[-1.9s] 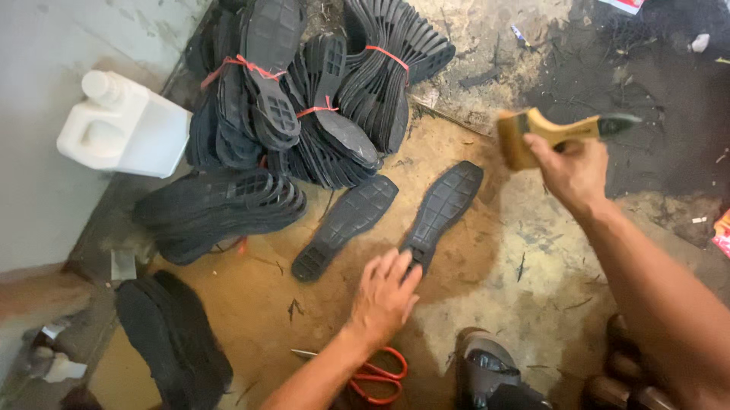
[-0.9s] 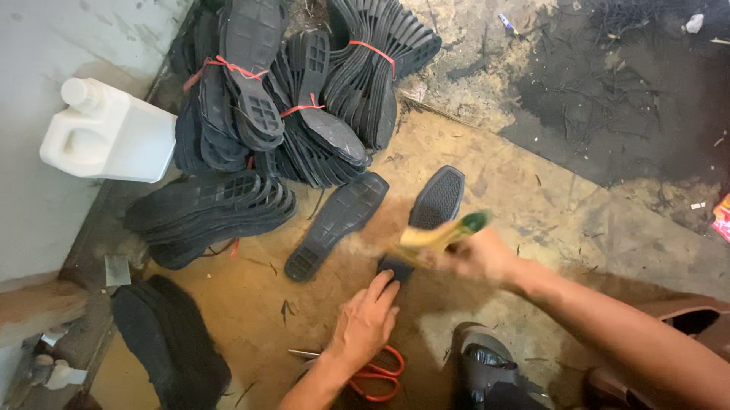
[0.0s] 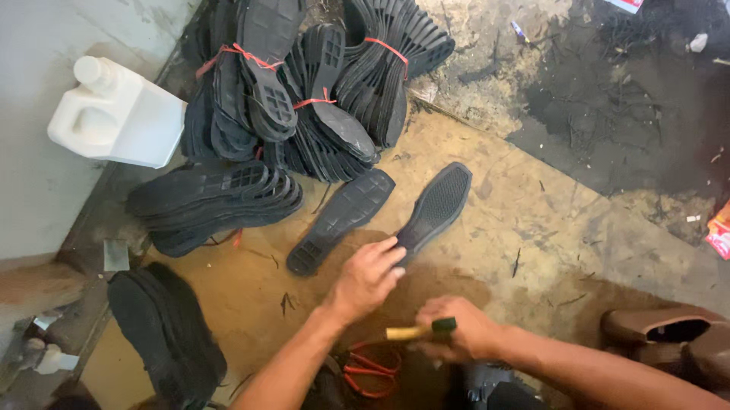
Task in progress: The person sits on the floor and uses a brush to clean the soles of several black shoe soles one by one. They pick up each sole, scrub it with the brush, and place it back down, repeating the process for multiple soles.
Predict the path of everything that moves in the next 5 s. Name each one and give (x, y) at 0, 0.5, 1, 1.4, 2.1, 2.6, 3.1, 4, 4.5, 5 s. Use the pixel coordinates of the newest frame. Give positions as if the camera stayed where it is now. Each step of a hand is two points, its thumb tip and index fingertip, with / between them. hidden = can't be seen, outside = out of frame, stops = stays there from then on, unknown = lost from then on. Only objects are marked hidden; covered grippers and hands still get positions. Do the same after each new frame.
wooden paintbrush with green tip: (413, 334) (422, 265) (527, 174) (519, 170) (456, 172) (557, 194) (514, 191) (477, 131) (479, 221) (429, 288)
black rubber shoe sole: (428, 219) (412, 240) (313, 286) (175, 329) (167, 321) (159, 326) stops
black rubber shoe sole: (341, 220) (341, 220) (341, 220) (341, 220) (341, 220) (357, 213) (405, 231) (406, 220) (421, 225) (426, 221)
left hand: (396, 272)/(398, 247) (367, 291)/(373, 278) (274, 339)/(277, 316) (166, 396)/(152, 387) (224, 361)/(187, 334) (338, 274)/(335, 241) (396, 342)/(400, 308) (397, 329)/(405, 288) (383, 259)/(401, 238) (388, 241)/(414, 221)
right hand: (422, 343)/(430, 327) (440, 268)/(435, 259) (502, 184)/(508, 187) (504, 174)/(511, 187) (461, 200)/(455, 189) (544, 214)/(543, 198) (501, 214)/(498, 208) (468, 145)/(472, 150) (455, 257)/(451, 249) (429, 302)/(433, 296)

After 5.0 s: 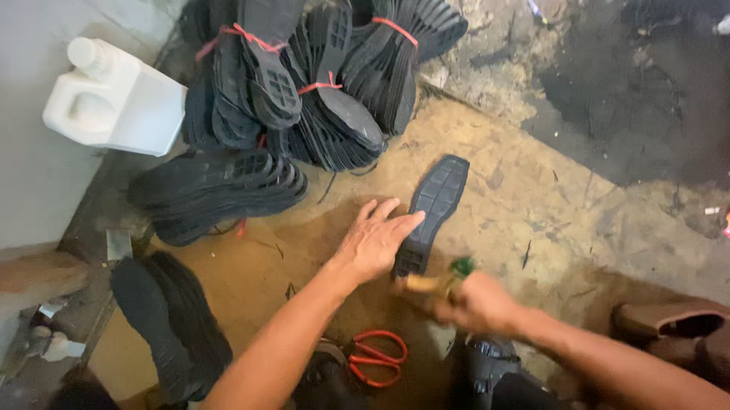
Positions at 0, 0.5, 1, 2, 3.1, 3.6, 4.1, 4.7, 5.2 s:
wooden paintbrush with green tip: (433, 284) (435, 300) (427, 306) (436, 308) (443, 253) (441, 352) (418, 283) (426, 277) (455, 165)
black rubber shoe sole: (431, 215) (430, 219) (430, 222) (525, 182) (444, 209) (443, 226) (400, 193) (414, 208) (408, 218)
left hand: (392, 235)/(419, 214) (392, 239)/(415, 217) (387, 242)/(416, 220) (405, 246)/(408, 213) (383, 267)/(383, 240) (417, 305)/(424, 273) (349, 236)/(352, 220) (362, 270)/(372, 252) (377, 266)/(376, 249)
right hand: (434, 299)/(437, 292) (435, 303)/(442, 293) (430, 310)/(431, 299) (433, 335)/(426, 317) (442, 287)/(449, 277) (450, 365)/(459, 347) (436, 296)/(431, 283) (414, 302)/(416, 293) (450, 191)/(442, 170)

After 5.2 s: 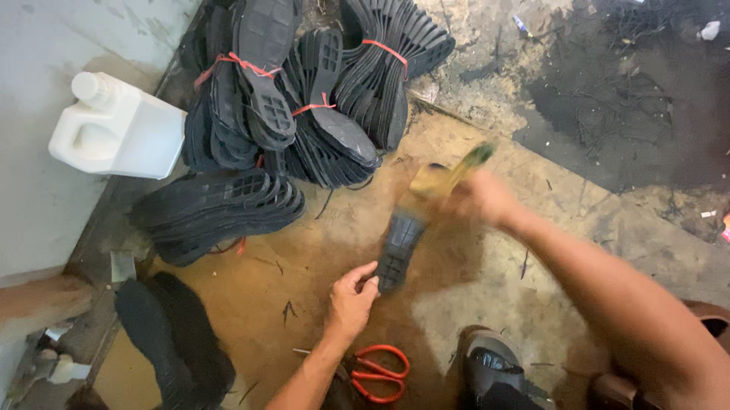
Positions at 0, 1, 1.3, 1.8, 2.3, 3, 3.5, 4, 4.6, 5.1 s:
wooden paintbrush with green tip: (447, 179) (508, 197) (393, 325) (489, 141) (435, 232) (500, 191) (525, 180) (511, 210) (515, 196) (523, 200)
black rubber shoe sole: (405, 231) (380, 241) (394, 245) (389, 241) (397, 253) (400, 252) (397, 263) (353, 298) (159, 352) (177, 339)
left hand: (375, 280)/(374, 263) (339, 283)/(348, 271) (347, 284)/(371, 278) (355, 292)/(358, 279) (365, 321)/(372, 303) (376, 313)/(372, 306) (370, 319)/(368, 311) (337, 349)/(327, 343) (190, 387)/(168, 392) (171, 339)/(196, 333)
right hand: (443, 205)/(435, 184) (468, 218)/(473, 212) (395, 331)/(393, 316) (464, 164)/(473, 161) (439, 255)/(438, 246) (485, 201)/(482, 189) (498, 200)/(503, 189) (490, 225)/(507, 229) (499, 212)/(514, 214) (499, 215)/(511, 215)

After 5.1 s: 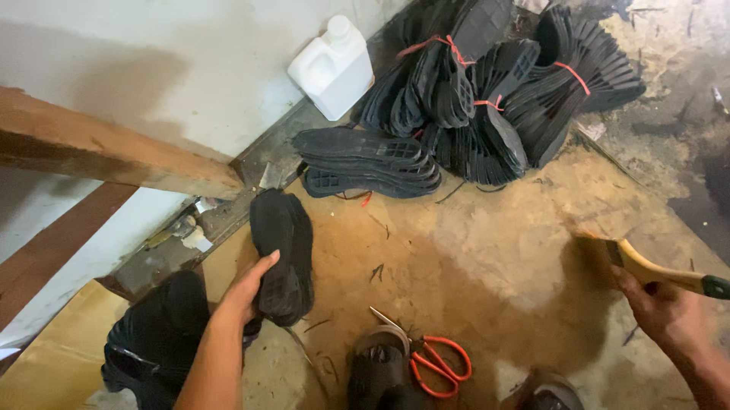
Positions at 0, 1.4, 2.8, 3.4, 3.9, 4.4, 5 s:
wooden paintbrush with green tip: (650, 270) (652, 276) (530, 244) (531, 243) (528, 237) (524, 232) (524, 227)
black rubber shoe sole: (279, 253) (277, 264) (266, 260) stops
small stack of black soles: (283, 259) (280, 270) (268, 264) stops
bunch of black soles: (154, 339) (154, 339) (154, 339) (154, 339) (154, 339) (128, 383) (42, 400)
left hand: (274, 251)/(286, 258) (270, 251)/(281, 259) (168, 310)/(132, 335) (186, 344)/(149, 319) (211, 307)/(192, 317) (165, 348)/(168, 360) (166, 334)/(90, 359)
right hand: (616, 274)/(626, 281) (619, 278)/(629, 280) (549, 256)/(564, 251) (536, 265)/(534, 254) (539, 257)/(530, 248) (529, 249)/(520, 233) (525, 241)/(507, 223)

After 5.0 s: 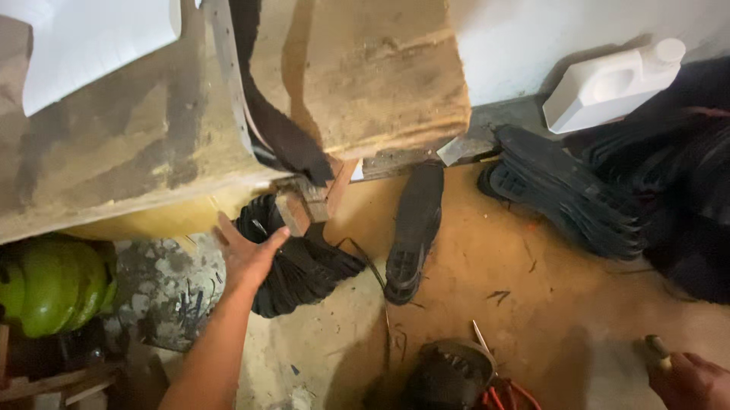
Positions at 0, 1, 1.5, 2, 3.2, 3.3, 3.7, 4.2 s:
wooden paintbrush with green tip: (656, 351) (651, 355) (634, 310) hidden (651, 375) (645, 371) (661, 372) (668, 374)
black rubber shoe sole: (414, 229) (414, 229) (414, 229) (414, 229) (427, 240) (434, 248) (405, 278) (411, 260)
small stack of black soles: (415, 233) (415, 233) (415, 233) (415, 233) (426, 246) (435, 253) (413, 278) (409, 264)
bunch of black soles: (268, 264) (189, 290) (168, 336) stops
bunch of black soles: (314, 262) (314, 262) (308, 256) (168, 286) hidden hidden hidden (197, 261)
left hand: (286, 235)/(220, 217) (208, 274)/(154, 250) (324, 249)/(274, 221) (180, 293)/(125, 273) (424, 240)/(406, 231) (425, 247)/(419, 232) (415, 274)/(404, 244) (405, 269)/(403, 244)
right hand: (647, 364)/(636, 333) (643, 361)/(633, 329) (638, 353)/(627, 320) unknown

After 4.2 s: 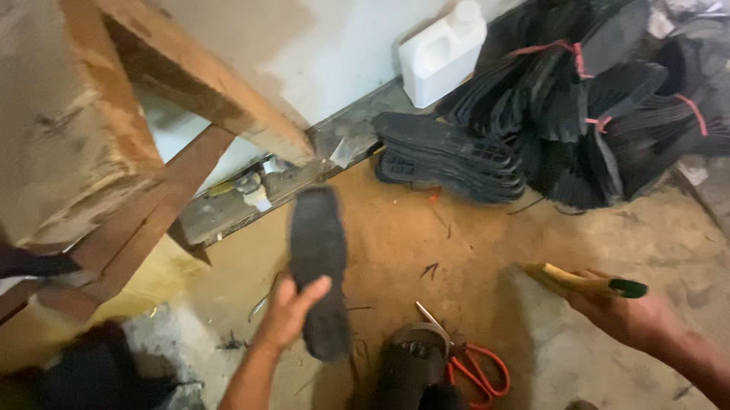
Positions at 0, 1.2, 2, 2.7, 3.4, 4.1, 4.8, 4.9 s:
wooden paintbrush with green tip: (582, 282) (585, 274) (609, 356) outside outside (585, 324) (631, 352) (560, 366)
black rubber shoe sole: (321, 271) (253, 284) hidden hidden hidden hidden hidden hidden
black rubber shoe sole: hidden hidden (485, 156) (523, 156) (594, 314) (608, 308) (625, 307) (625, 307)
small stack of black soles: (322, 276) (262, 299) (262, 299) hidden hidden hidden hidden hidden
left hand: (321, 281)/(319, 257) (247, 281)/(228, 266) (466, 193)/(476, 157) (489, 178)/(485, 155) (509, 329)/(509, 311) (522, 339)/(517, 320) (524, 305)/(521, 311) (526, 304)/(521, 310)
right hand: (570, 299)/(557, 272) (572, 292)/(570, 275) (599, 376)/(591, 354) (716, 350)/(715, 332) outside (619, 329)/(624, 325) (580, 366)/(589, 388) (573, 374)/(588, 398)

